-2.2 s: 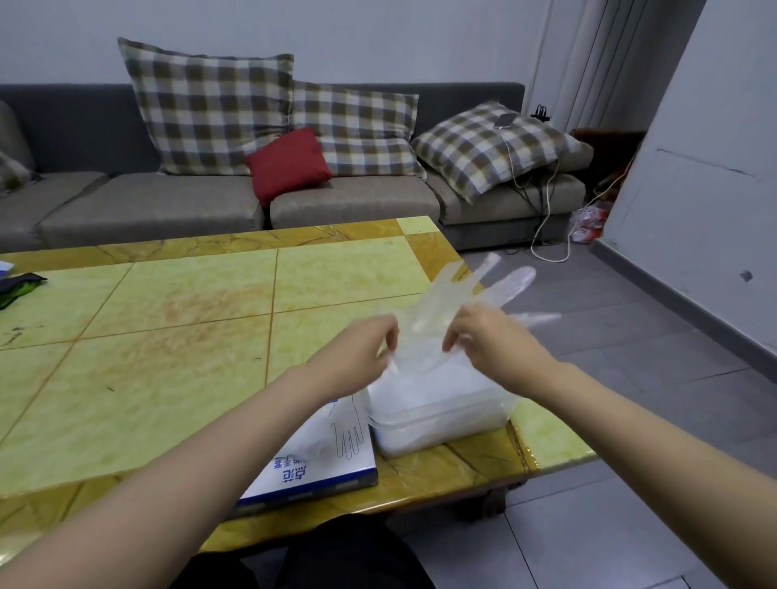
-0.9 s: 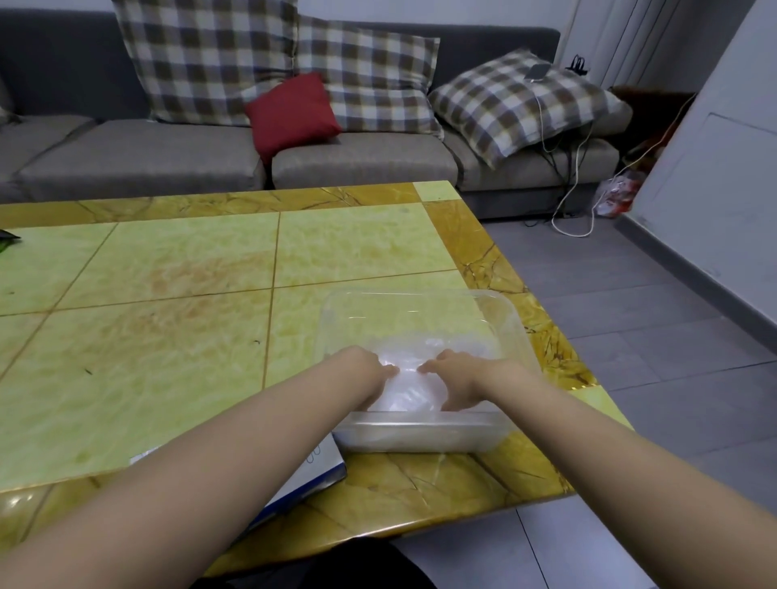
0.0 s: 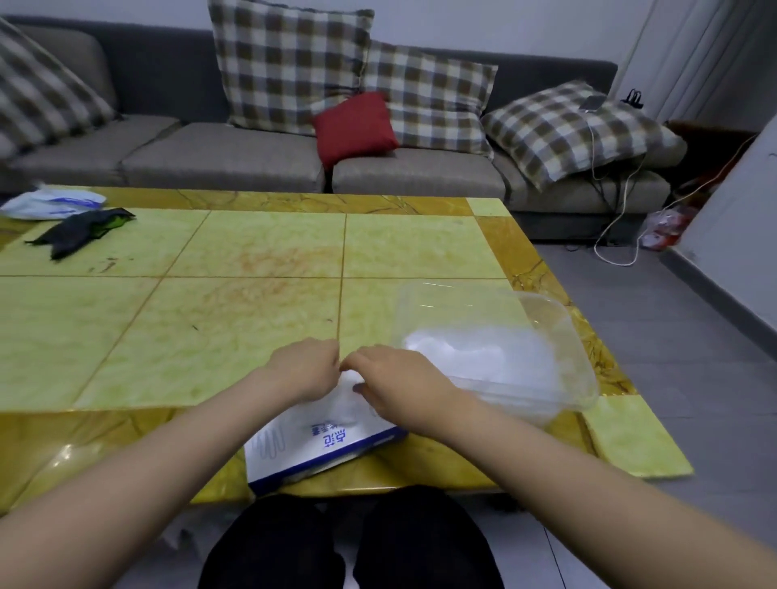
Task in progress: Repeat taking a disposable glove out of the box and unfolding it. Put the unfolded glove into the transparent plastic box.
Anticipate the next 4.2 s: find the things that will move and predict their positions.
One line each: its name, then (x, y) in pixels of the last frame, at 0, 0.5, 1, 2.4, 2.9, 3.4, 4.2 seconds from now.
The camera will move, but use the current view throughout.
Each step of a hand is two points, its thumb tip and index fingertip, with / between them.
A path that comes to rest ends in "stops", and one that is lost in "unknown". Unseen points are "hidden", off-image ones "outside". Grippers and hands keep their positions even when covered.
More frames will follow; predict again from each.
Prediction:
white and blue glove box: (318, 435) (316, 415) (308, 419) (314, 418) (321, 416) (329, 418) (338, 416)
clear disposable glove: hidden hidden hidden (321, 384) (322, 379) (336, 378) (363, 339)
left hand: (336, 355)/(331, 358) (327, 376)/(322, 365) (329, 381)/(327, 366) (312, 369)/(311, 376) (335, 395)/(325, 362) (342, 400)/(324, 362) (343, 395)/(330, 376)
right hand: (356, 377)/(339, 354) (352, 380)/(345, 368) (331, 403)/(339, 365) (336, 391)/(335, 364) (335, 359)/(337, 358) (341, 355)/(341, 339) (411, 282)/(400, 292)

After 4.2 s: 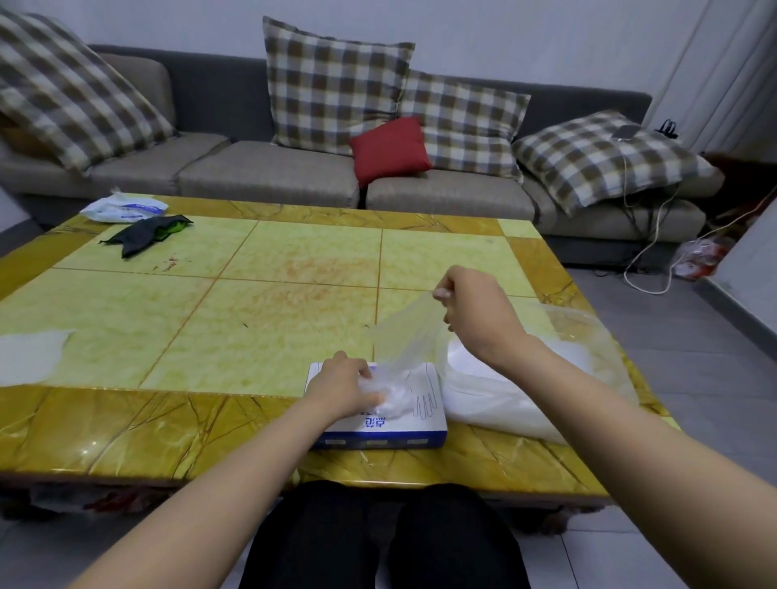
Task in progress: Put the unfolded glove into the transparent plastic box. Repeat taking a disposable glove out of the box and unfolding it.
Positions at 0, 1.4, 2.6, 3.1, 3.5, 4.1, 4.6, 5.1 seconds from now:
clear disposable glove: (407, 340) (504, 305) (584, 256) (520, 331) (506, 367) (498, 381) (499, 370) hidden
left hand: (382, 394)/(369, 376) (507, 247)/(508, 256) (506, 222)/(513, 219) (470, 327)/(475, 342) (488, 356)/(487, 338) (458, 377)/(485, 356) (447, 292)/(457, 283) (366, 370)/(364, 367)
right hand: (454, 290)/(443, 299) (501, 307)/(516, 279) (644, 246)/(610, 231) (547, 362)/(521, 368) (532, 341)/(512, 338) (534, 408)/(507, 360) (476, 305)/(463, 292) (392, 389)/(381, 366)

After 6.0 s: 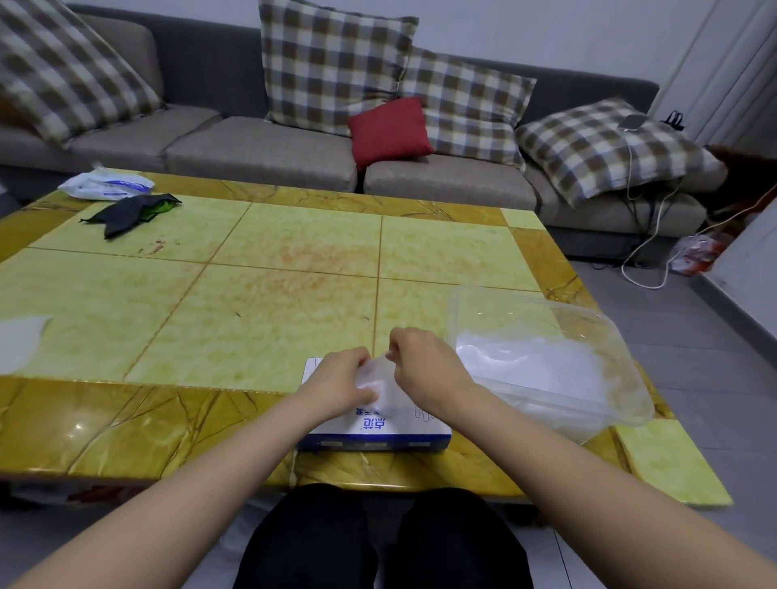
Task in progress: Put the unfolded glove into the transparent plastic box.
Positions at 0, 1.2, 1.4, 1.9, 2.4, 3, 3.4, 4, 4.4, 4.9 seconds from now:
clear disposable glove: (381, 374) (436, 327) (460, 313) (495, 315) (501, 299) (528, 305) (528, 294) (547, 318) (512, 358) (508, 376)
left hand: (375, 389)/(363, 378) (383, 391)/(376, 373) (419, 371)/(407, 328) (452, 278)/(452, 288) (459, 261)/(464, 269) (554, 271)/(572, 205) (560, 228)/(562, 233) (486, 321)/(487, 324) (459, 342)/(465, 355) (473, 385)/(496, 352)
right hand: (398, 349)/(393, 354) (502, 282)/(486, 286) (517, 267)/(507, 278) (545, 296)/(569, 320) (542, 292)/(551, 279) (560, 278)/(549, 280) (557, 298)/(566, 288) (586, 345)/(555, 355) (537, 393)/(522, 386) (533, 401)/(509, 352)

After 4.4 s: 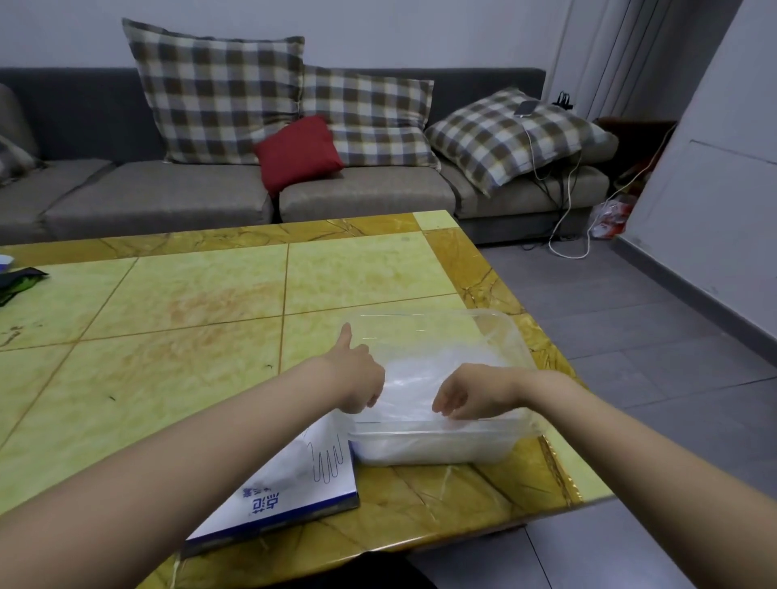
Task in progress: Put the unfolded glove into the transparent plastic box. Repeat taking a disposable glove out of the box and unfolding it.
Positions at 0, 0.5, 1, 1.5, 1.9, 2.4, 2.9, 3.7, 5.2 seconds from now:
clear disposable glove: (415, 383) (422, 398) (419, 395) hidden hidden hidden hidden hidden hidden
clear disposable glove: hidden hidden hidden hidden hidden (248, 454) (254, 449) (277, 444) (281, 437)
left hand: (355, 379)/(369, 388) (386, 418)/(409, 373) (393, 398)/(404, 366) (284, 368)/(285, 363) (260, 443)/(252, 447) (243, 411)/(240, 432) (264, 437)/(254, 436) (269, 423)/(267, 438) (272, 422)/(258, 440)
right hand: (446, 416)/(434, 409) (451, 420)/(422, 370) (440, 380)/(429, 366) (289, 396)/(280, 376) (271, 470)/(278, 436) (278, 464)/(277, 416) (273, 418)/(269, 429) (304, 408)/(290, 400) (300, 417)/(297, 389)

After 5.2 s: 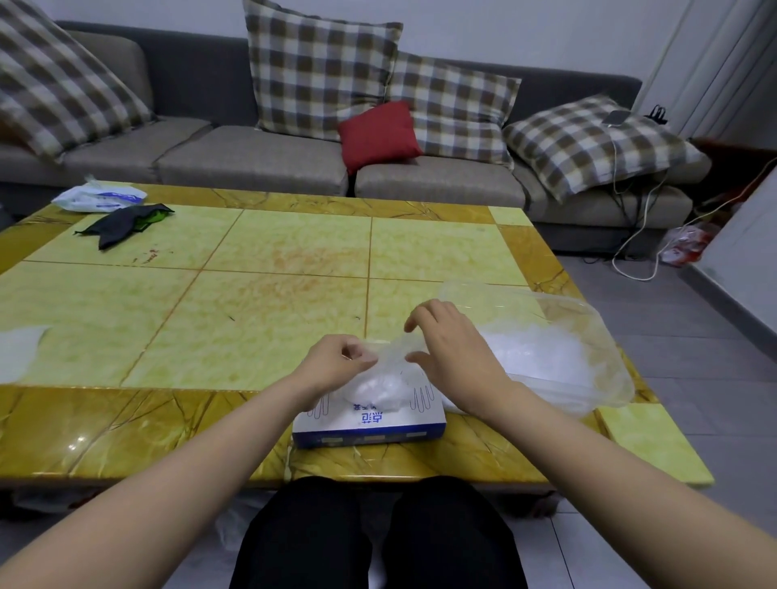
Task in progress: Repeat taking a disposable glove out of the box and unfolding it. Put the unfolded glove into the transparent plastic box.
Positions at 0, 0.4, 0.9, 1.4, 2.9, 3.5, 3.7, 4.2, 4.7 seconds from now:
clear disposable glove: (388, 367) (377, 360) (415, 341) (467, 315) (494, 312) (539, 278) (517, 312) (514, 338) (496, 367)
left hand: (378, 355)/(367, 366) (379, 373)/(371, 369) (380, 390)/(367, 384) (464, 317)/(443, 262) (463, 253)/(472, 268) (468, 301)/(467, 318) (464, 324)/(454, 337) (480, 343)/(495, 331) (456, 361)/(478, 341)
right hand: (409, 352)/(409, 330) (396, 348)/(384, 341) (465, 286)/(451, 288) (519, 257)/(514, 264) (548, 285)/(538, 286) (564, 313)/(535, 318) (550, 343)/(518, 345) (507, 378)/(496, 373) (526, 393)/(502, 351)

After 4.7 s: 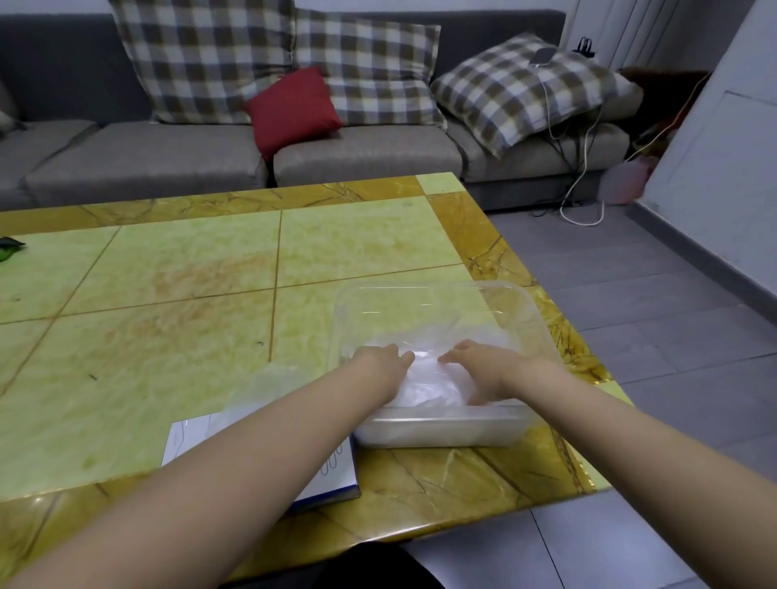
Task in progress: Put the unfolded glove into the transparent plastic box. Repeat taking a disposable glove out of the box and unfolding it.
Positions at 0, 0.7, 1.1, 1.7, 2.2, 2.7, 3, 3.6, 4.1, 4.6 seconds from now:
white and blue glove box: (273, 461) (273, 461) (273, 461) (285, 449) (293, 446) (306, 454) stops
clear disposable glove: (427, 376) (403, 393) hidden hidden hidden hidden hidden hidden hidden hidden
clear disposable glove: hidden hidden (264, 442) (274, 413) (292, 399) (314, 367) (339, 354) (338, 310) (401, 253) (479, 237)
left hand: (378, 379)/(405, 346) (343, 304)/(354, 292) (256, 385)/(247, 394) (261, 436)/(263, 428) (301, 408)/(285, 370) (307, 435)/(303, 405) (323, 413)/(309, 351) (328, 273)/(327, 281) (388, 243)/(383, 268) (438, 207)/(438, 218)
right hand: (464, 401)/(434, 352) (363, 316)/(351, 306) (273, 417)/(252, 362) (316, 372)/(288, 374) (310, 359)/(320, 368) (366, 308)/(345, 311) (359, 281)/(380, 294) (342, 322)/(362, 269) (419, 281)/(424, 279) (579, 217)/(533, 192)

